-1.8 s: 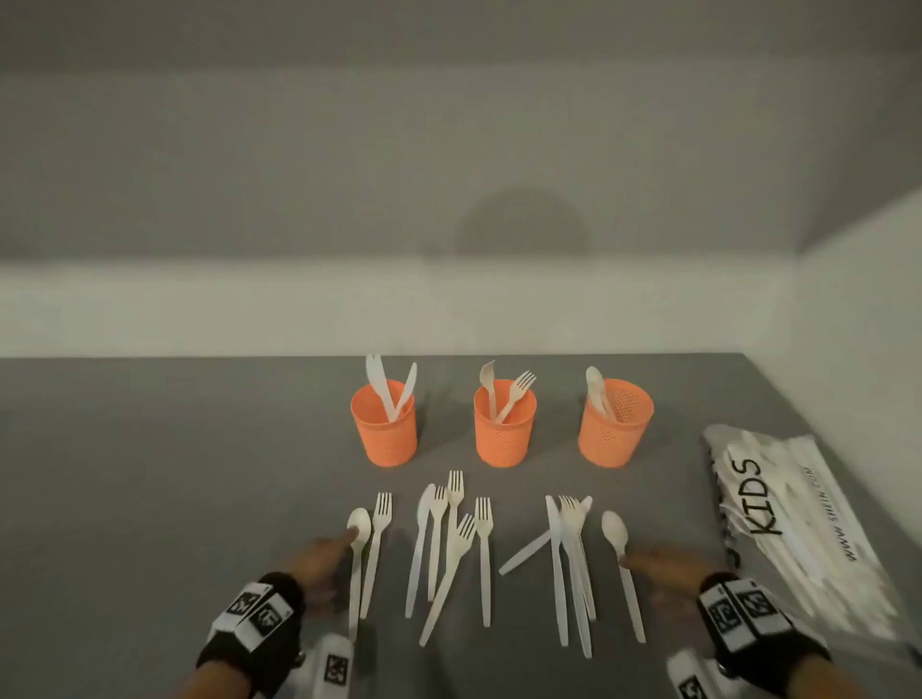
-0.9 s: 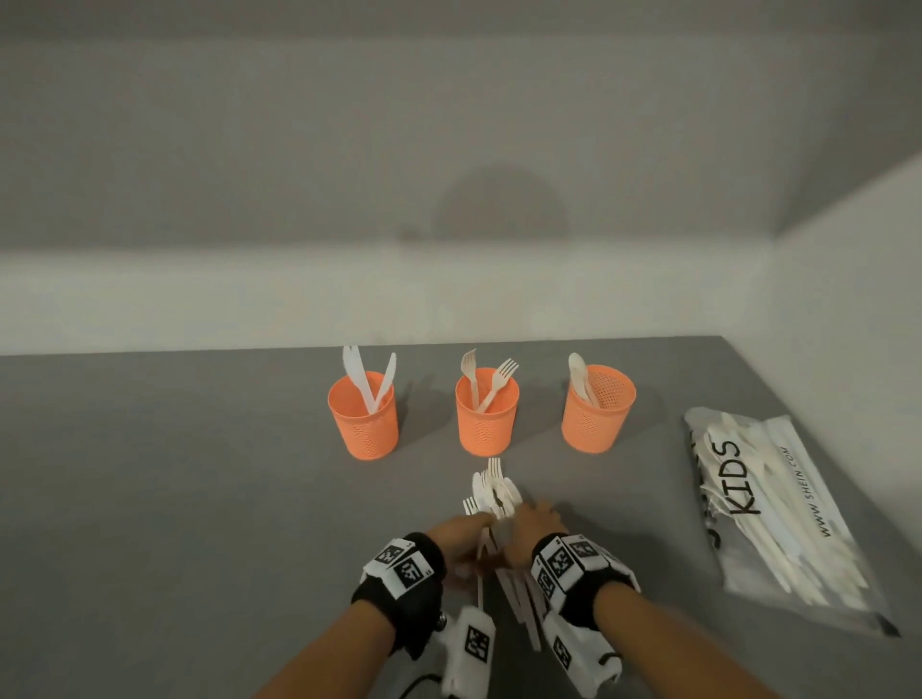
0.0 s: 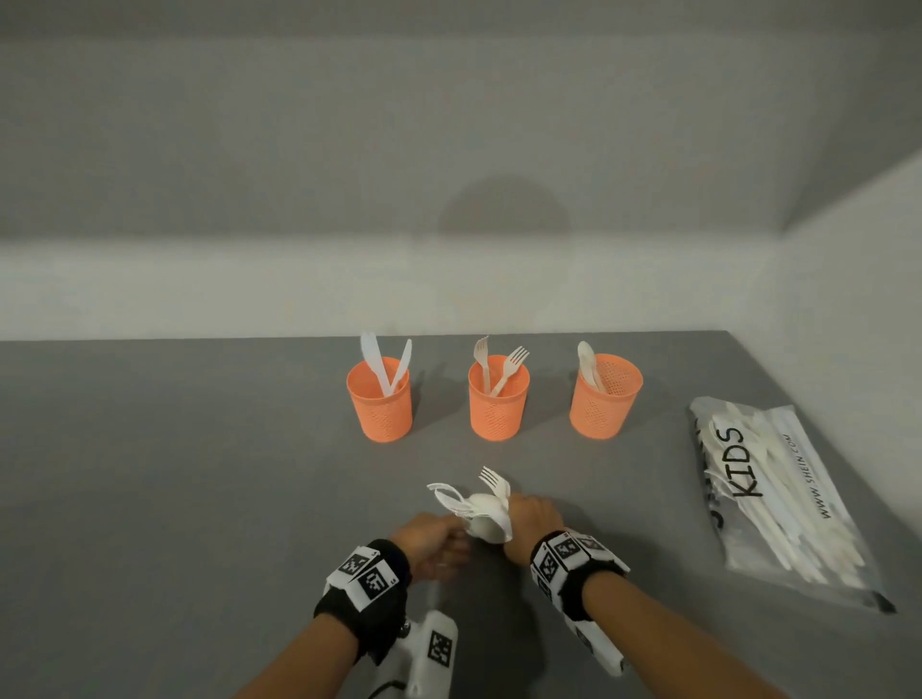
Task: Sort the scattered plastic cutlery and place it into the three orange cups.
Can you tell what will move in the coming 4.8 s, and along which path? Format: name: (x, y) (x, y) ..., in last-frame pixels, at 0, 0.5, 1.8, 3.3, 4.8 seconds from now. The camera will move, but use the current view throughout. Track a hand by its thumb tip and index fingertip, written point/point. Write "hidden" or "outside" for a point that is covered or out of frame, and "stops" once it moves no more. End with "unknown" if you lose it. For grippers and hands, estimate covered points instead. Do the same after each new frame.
bundle of white plastic cutlery: (483, 512) (491, 430) (514, 389) (482, 386) (509, 387)
left hand: (470, 521)/(471, 536) (463, 512)/(479, 536) (481, 437)/(508, 450) (507, 429)/(511, 408) (435, 290)/(438, 308)
right hand: (510, 536)/(516, 506) (480, 460)/(490, 430) (486, 380)/(491, 373) (449, 382)/(453, 387) (476, 384)/(481, 389)

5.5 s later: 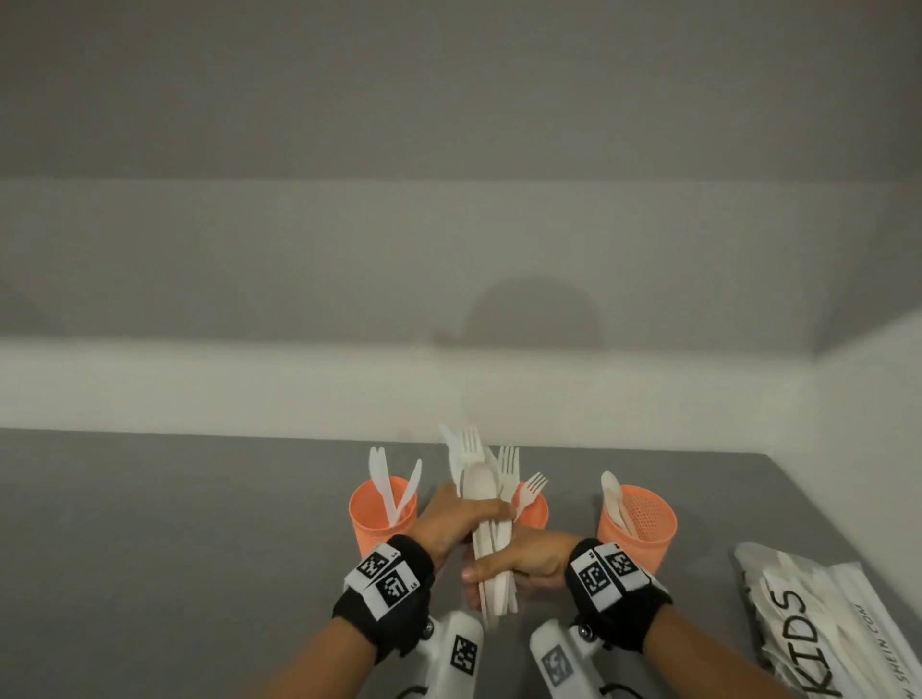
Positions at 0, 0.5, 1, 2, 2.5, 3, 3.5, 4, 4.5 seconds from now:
bundle of white plastic cutlery: (491, 519) (509, 505) (504, 511) (506, 522) (510, 517) (502, 491) (495, 509) (491, 515) (519, 551)
bunch of white plastic knives: (454, 458) (472, 460) (446, 460) (448, 493) (439, 491) (362, 398) (382, 470) (394, 487) (394, 487)
bunch of white plastic forks: hidden hidden hidden hidden hidden hidden hidden (464, 476) (438, 458)
left hand: (515, 512)/(509, 498) (518, 460)/(483, 463) (475, 459)/(482, 480) (485, 477)/(482, 493) (456, 489)/(459, 499) (382, 372)/(385, 407) (398, 435)/(394, 448) (473, 467)/(460, 480) (446, 455)/(449, 469)
right hand: (460, 573)/(457, 567) (487, 504)/(485, 516) (475, 494)/(466, 506) (476, 507)/(467, 510) (482, 509)/(475, 506) (476, 478)/(478, 489) (471, 500)/(471, 499) (470, 534)/(461, 533) (494, 551)/(493, 570)

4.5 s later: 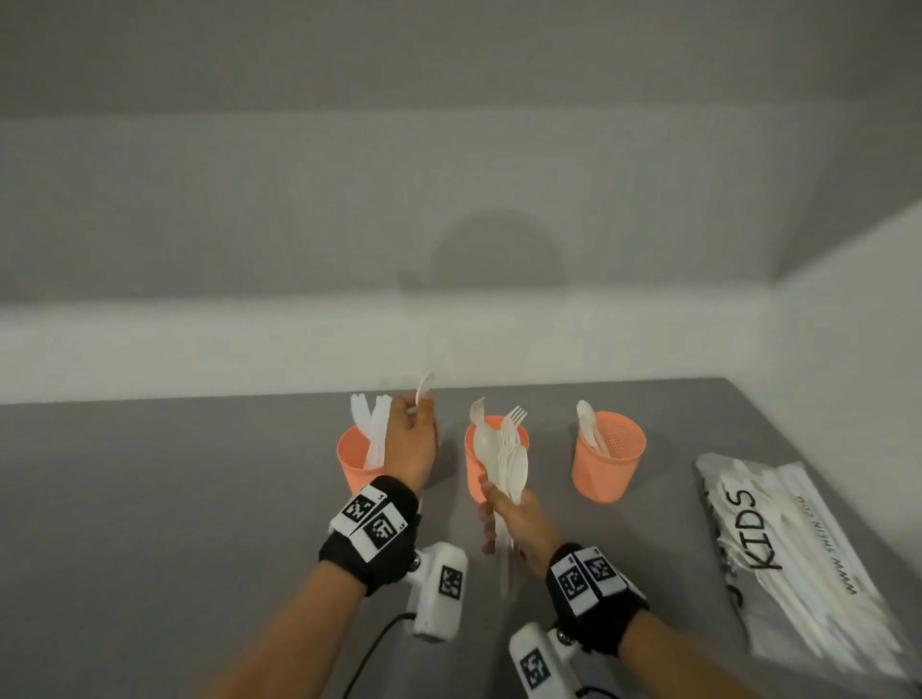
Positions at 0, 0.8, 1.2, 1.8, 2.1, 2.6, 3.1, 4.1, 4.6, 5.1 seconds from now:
bundle of white plastic cutlery: (503, 476) (531, 474) (554, 459) (542, 464) (557, 454) (552, 449) (557, 449) (566, 452) stops
bunch of white plastic forks: (421, 396) (467, 448) (483, 442) (526, 437) (507, 432) (508, 443) (480, 437) (522, 446) (496, 437) (513, 431)
left hand: (428, 393)/(432, 407) (481, 410)/(493, 433) (512, 400)/(502, 430) (551, 426)/(533, 412) (541, 390)/(532, 414) (525, 408)/(535, 430) (476, 417)/(491, 423) (530, 432)/(537, 445) (473, 394)/(502, 414) (532, 397)/(529, 418)
right hand: (480, 478)/(480, 495) (512, 455)/(498, 470) (527, 440)/(532, 465) (514, 468)/(514, 473) (535, 437)/(539, 453) (535, 426)/(525, 448) (538, 435)/(529, 445) (548, 441)/(532, 445) (553, 437)/(534, 438) (554, 444)/(532, 443)

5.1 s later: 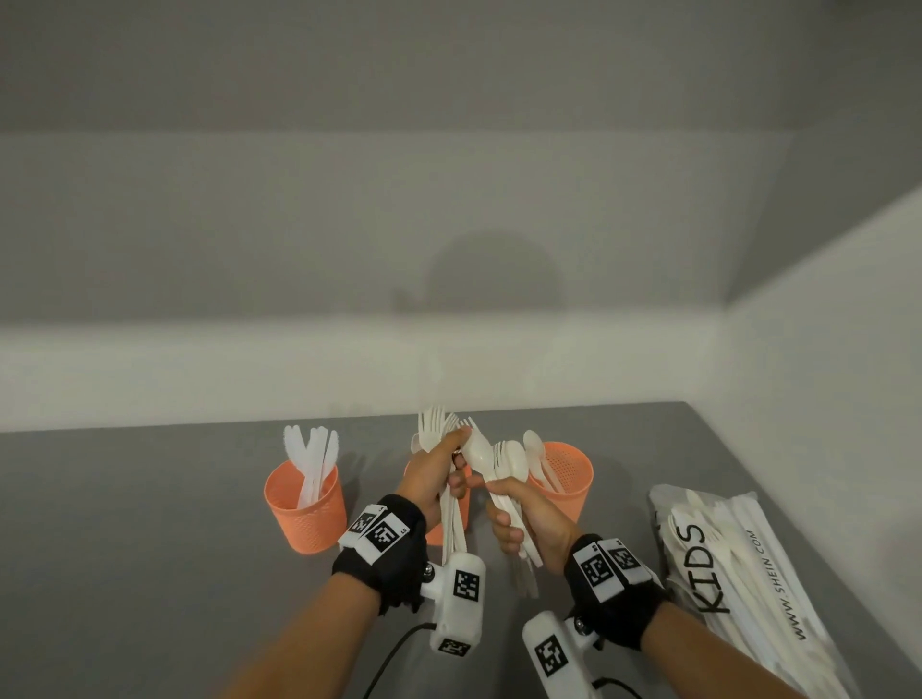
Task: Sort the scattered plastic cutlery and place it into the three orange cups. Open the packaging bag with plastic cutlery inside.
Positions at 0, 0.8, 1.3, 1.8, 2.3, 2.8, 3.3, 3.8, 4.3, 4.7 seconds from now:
bundle of white plastic cutlery: (504, 487) (508, 483) (518, 465) (510, 466) (511, 467) (593, 393) (542, 457) stops
bunch of white plastic forks: (442, 468) (452, 474) (436, 462) (471, 450) (451, 444) (423, 399) (451, 449) (441, 462) stops
left hand: (468, 430)/(463, 453) (466, 443)/(480, 461) (463, 434)/(461, 450) (493, 456)/(498, 468) (460, 421)/(469, 421) (441, 373)/(445, 391) (466, 442)/(449, 422) (448, 408)/(454, 407) unknown
right hand: (488, 482)/(464, 481) (484, 459)/(469, 483) (498, 468)/(497, 479) (491, 472)/(475, 456) (513, 484)/(494, 475) (562, 381)/(565, 393) (541, 429)/(547, 408) (566, 413)/(548, 401) unknown

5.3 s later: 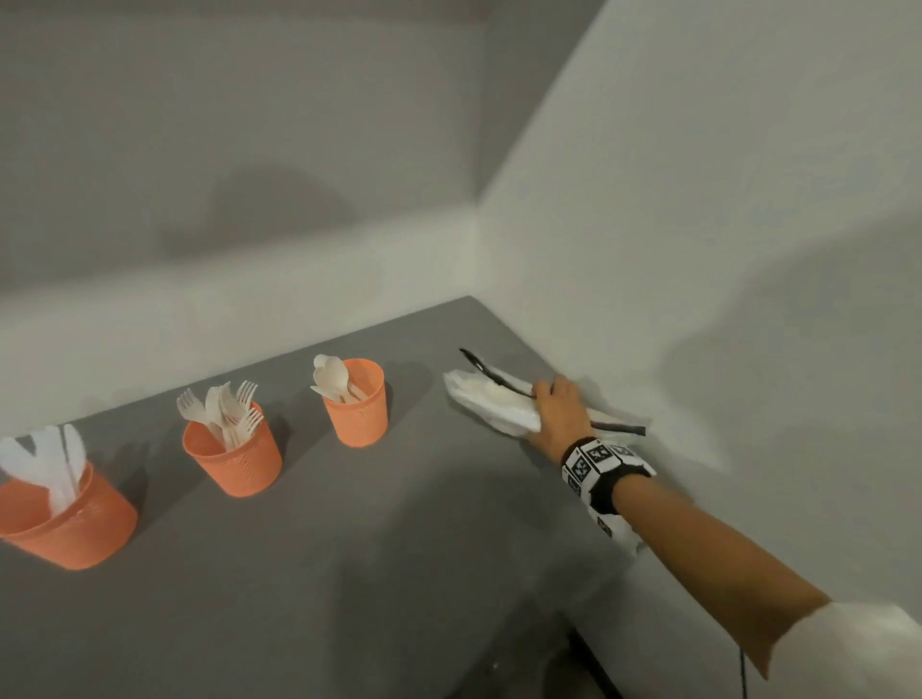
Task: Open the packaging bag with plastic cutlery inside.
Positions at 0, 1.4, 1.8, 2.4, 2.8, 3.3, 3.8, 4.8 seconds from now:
clear zip bag of cutlery: hidden hidden hidden (214, 605) (215, 589) (219, 579) (239, 574) (243, 616)

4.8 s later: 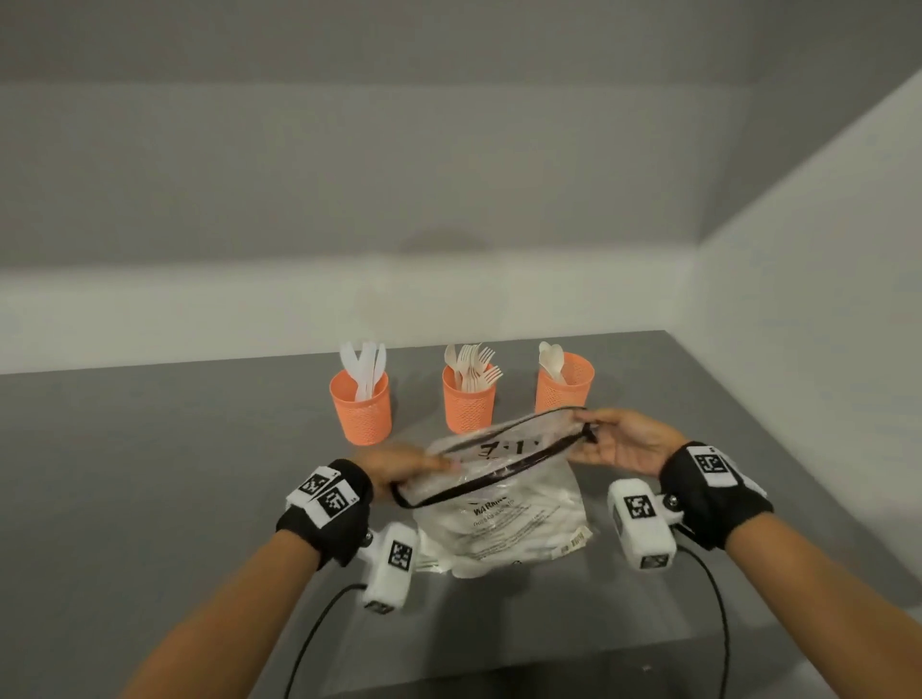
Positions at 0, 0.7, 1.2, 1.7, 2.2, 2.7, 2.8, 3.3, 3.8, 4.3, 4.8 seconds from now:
clear zip bag of cutlery: (500, 497) (492, 485) (477, 492) (476, 501) (471, 503) (477, 493) (477, 495) (477, 488) (471, 511) (466, 515) (464, 486)
left hand: (460, 464)/(455, 474) (450, 432)/(446, 433) (410, 450)/(420, 466) (439, 467)/(399, 452) (421, 492)/(398, 497) (398, 483)/(403, 482) (398, 480)/(405, 480) (411, 445)/(409, 449) (396, 461)/(406, 476) (431, 454)/(409, 481) (416, 419)/(405, 437)
right hand: (571, 417)/(566, 419) (537, 450)/(532, 468) (521, 423)/(531, 453) (511, 472)/(544, 483) (541, 466)/(536, 470) (547, 466)/(524, 460) (547, 468)/(539, 469) (535, 447)/(525, 448) (534, 458)/(513, 491) (490, 468)/(527, 483) (497, 447)/(518, 443)

